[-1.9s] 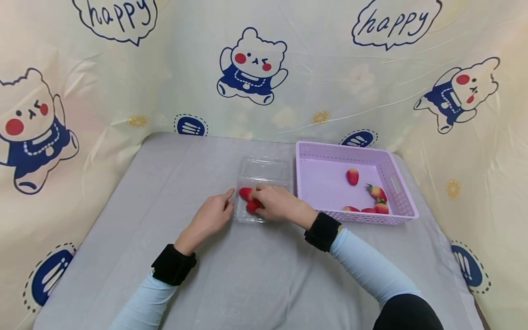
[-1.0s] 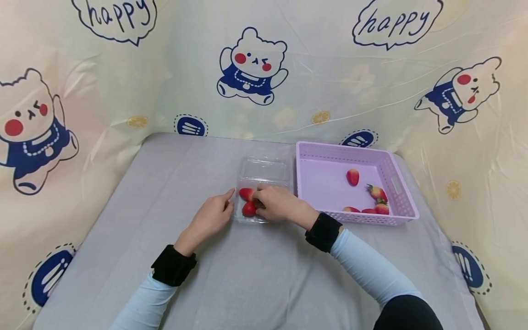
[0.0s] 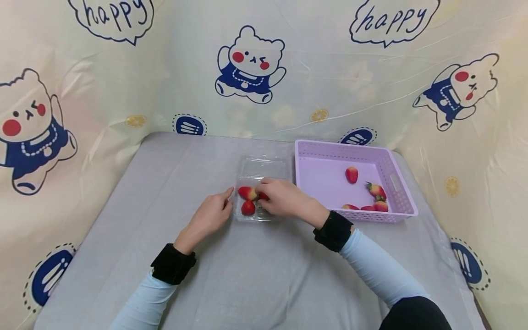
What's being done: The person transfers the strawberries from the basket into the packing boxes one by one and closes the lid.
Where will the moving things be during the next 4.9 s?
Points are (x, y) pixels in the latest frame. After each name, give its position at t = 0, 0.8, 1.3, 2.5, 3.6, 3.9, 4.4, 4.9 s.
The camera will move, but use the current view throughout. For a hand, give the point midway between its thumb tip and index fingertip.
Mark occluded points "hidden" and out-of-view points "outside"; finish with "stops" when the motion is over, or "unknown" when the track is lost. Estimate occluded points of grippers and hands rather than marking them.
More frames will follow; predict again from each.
red and yellow strawberry with a stem: (350, 208) (350, 208) (350, 208) hidden hidden hidden (344, 203) (342, 201)
right hand: (249, 200) (263, 195) (275, 193) (318, 198) (337, 206) (336, 205) (334, 205) (330, 202)

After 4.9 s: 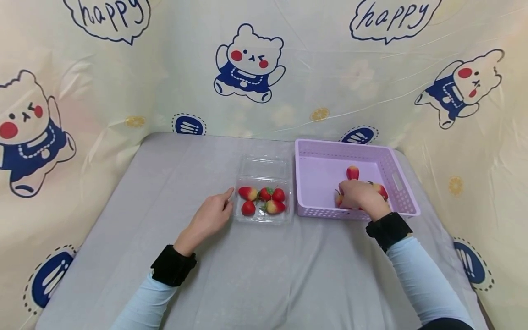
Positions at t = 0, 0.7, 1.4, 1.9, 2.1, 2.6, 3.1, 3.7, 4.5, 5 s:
red and yellow strawberry with a stem: (342, 201) (338, 197) (334, 191) (331, 188) (332, 187) (328, 184) (323, 184) (315, 185) (302, 186) (293, 190)
right hand: (331, 202) (326, 199) (322, 192) (320, 190) (320, 188) (317, 185) (313, 185) (303, 187) (290, 189) (282, 192)

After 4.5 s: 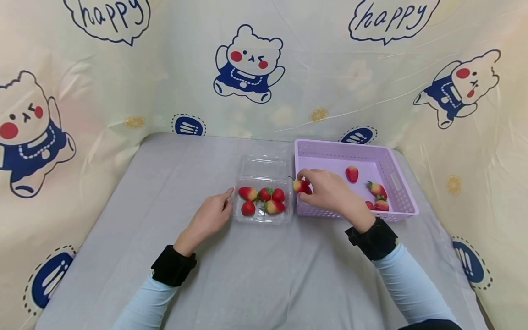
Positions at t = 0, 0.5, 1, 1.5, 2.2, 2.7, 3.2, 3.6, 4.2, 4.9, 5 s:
red and yellow strawberry with a stem: (302, 186) (293, 190) (284, 195) (279, 201) (274, 207) (272, 210) (272, 211) (272, 211) (269, 212) stops
right hand: (290, 189) (282, 191) (274, 198) (268, 204) (262, 210) (262, 212) (263, 213) (264, 213) (260, 214) stops

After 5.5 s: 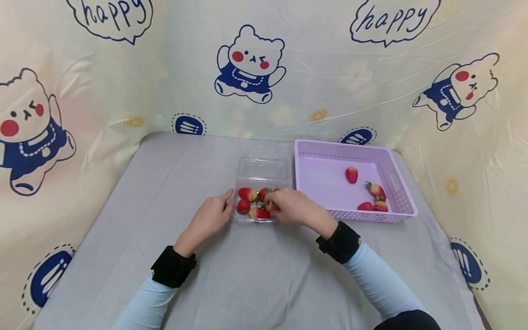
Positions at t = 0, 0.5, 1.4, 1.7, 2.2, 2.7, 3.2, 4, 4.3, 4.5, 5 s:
right hand: (261, 211) (265, 206) (277, 190) (286, 185) (307, 177) (323, 171) (330, 169) (343, 171) (345, 174) (344, 175) (338, 175)

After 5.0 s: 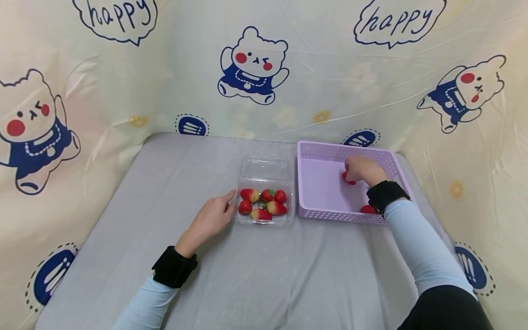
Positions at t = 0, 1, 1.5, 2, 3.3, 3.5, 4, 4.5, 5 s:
red strawberry with a pale top: (349, 178) (349, 181) (347, 178) (344, 176) (329, 170) (327, 169) (321, 171) (309, 174) (298, 180)
right hand: (340, 176) (340, 180) (337, 177) (333, 175) (321, 171) (318, 171) (313, 173) (300, 177) (288, 182)

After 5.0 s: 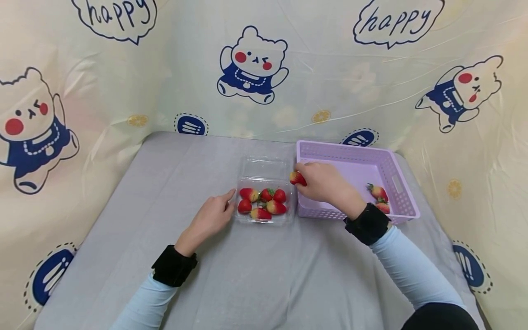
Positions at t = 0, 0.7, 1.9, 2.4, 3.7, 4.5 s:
red strawberry with a pale top: (298, 179) (281, 191) (266, 202) stops
right hand: (288, 182) (273, 194) (257, 205) (253, 208) (254, 206) (262, 196)

